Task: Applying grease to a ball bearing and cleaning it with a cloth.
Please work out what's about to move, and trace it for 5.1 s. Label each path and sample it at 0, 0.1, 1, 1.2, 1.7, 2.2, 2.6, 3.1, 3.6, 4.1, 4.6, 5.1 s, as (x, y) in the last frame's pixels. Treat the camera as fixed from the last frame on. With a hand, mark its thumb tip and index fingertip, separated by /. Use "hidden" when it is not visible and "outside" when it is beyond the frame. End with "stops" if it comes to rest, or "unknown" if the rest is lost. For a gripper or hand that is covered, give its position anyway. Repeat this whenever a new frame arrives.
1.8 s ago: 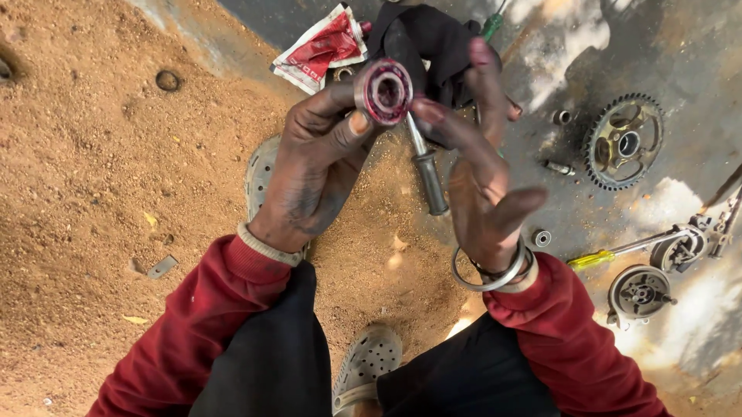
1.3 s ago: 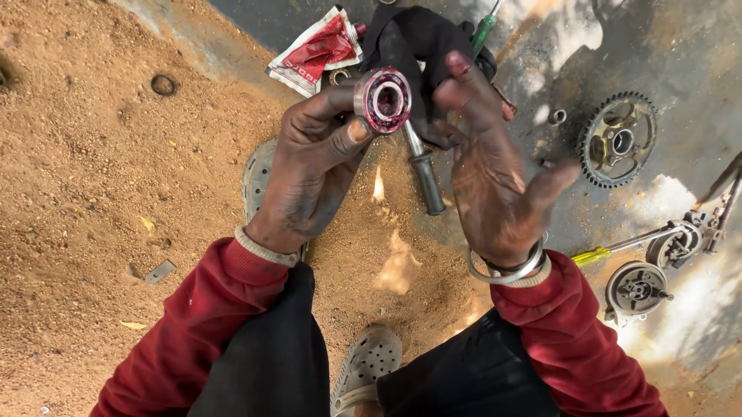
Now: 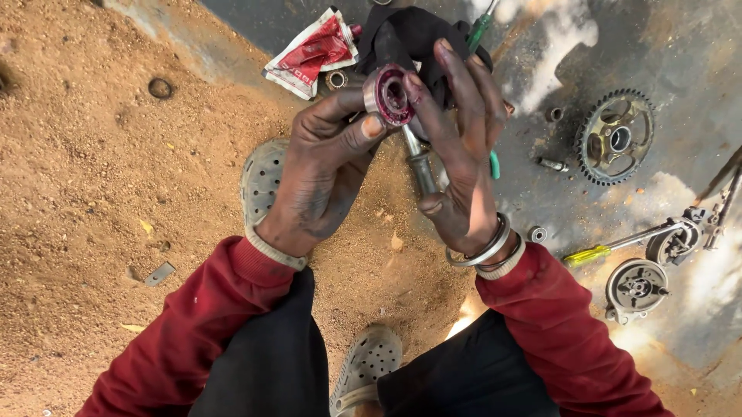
greased ball bearing: (390, 95) (391, 93) (260, 68) (301, 47) (336, 29) (336, 36) (334, 37) (336, 37) (334, 36) (334, 37) (337, 41) (340, 40)
left hand: (377, 122)/(385, 97) (379, 123)/(385, 102) (259, 94)/(254, 70) (301, 61)/(305, 44) (340, 43)/(338, 33) (340, 47)/(336, 37) stops
right hand: (424, 204)/(417, 82) (426, 206)/(415, 85) (385, 103)/(414, 37) (368, 42)/outside (377, 48)/(376, 19) (368, 55)/(369, 24) (367, 61)/(366, 32) (366, 64)/(365, 36) (369, 66)/(366, 36) (369, 69)/(366, 37) (371, 74)/(367, 40) (375, 74)/(367, 41)

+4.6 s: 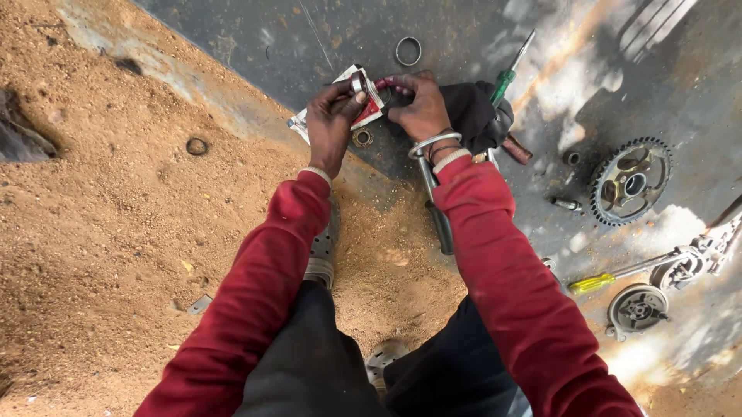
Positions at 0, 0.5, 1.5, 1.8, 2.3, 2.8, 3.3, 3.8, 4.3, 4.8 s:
greased ball bearing: (359, 85) (362, 82) (411, 177) (410, 165) (416, 179) (425, 187) (433, 204) (435, 210) (326, 86) (366, 70)
left hand: (364, 95)/(360, 81) (366, 92)/(361, 82) (404, 204)/(403, 184) (405, 195)/(401, 175) (400, 207)/(405, 192) (405, 214)/(411, 200) (414, 234)/(421, 206) (420, 236)/(424, 213) (332, 102)/(331, 91) (367, 84)/(362, 65)
right hand: (390, 112)/(387, 79) (394, 111)/(388, 80) (459, 223)/(432, 193) (460, 220)/(433, 191) (456, 231)/(449, 200) (457, 235)/(460, 204) (456, 239)/(466, 210) (448, 228)/(456, 192) (419, 166)/(444, 107) (407, 135)/(435, 76)

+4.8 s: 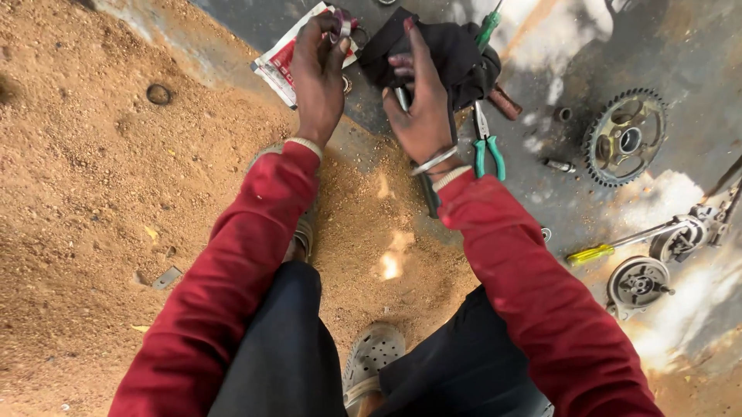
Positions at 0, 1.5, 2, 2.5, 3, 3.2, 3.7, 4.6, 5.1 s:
greased ball bearing: (342, 28) (329, 31) (378, 88) (399, 94) (391, 89) (394, 95) (401, 96) (409, 106) (414, 112)
left hand: (345, 44)/(338, 23) (333, 40)/(333, 33) (352, 116)/(372, 82) (369, 125)/(388, 106) (363, 123)/(376, 95) (367, 126)/(383, 98) (380, 130)/(390, 101) (393, 142)/(394, 107) (398, 145)/(407, 112)
right hand: (387, 95)/(412, 23) (412, 60)/outside (450, 178)/(584, 81) (448, 175)/(546, 92) (453, 177)/(458, 125) (457, 166)/(507, 104) (454, 169)/(499, 102) (458, 169)/(497, 88) (437, 178)/(460, 95)

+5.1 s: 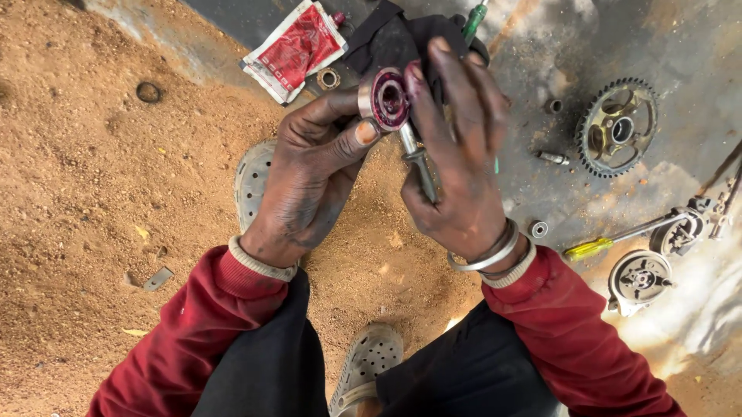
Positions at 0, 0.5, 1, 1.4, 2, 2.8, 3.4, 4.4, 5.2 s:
greased ball bearing: (384, 98) (395, 102) (370, 90) (342, 79) (348, 54) (391, 106) (411, 125) (636, 152) (597, 159)
black cloth: (401, 46) (401, 46) (401, 46) (401, 46) (525, 89) (454, 101) (449, 113) (523, 194) (523, 194)
left hand: (370, 131)/(378, 99) (378, 129)/(386, 100) (354, 117)/(355, 94) (326, 103)/(324, 87) (332, 74)/(337, 54) (376, 125)/(382, 101) (396, 140)/(406, 115) (602, 178)/(628, 155) (587, 165)/(590, 154)
right hand: (418, 167)/(426, 79) (423, 167)/(429, 94) (502, 116)/(600, 23) (403, 112)/(427, 51) (517, 95)/(538, 95) (433, 144)/(420, 115) (491, 111)/(487, 101) (590, 245)/(623, 165) (587, 214)/(671, 153)

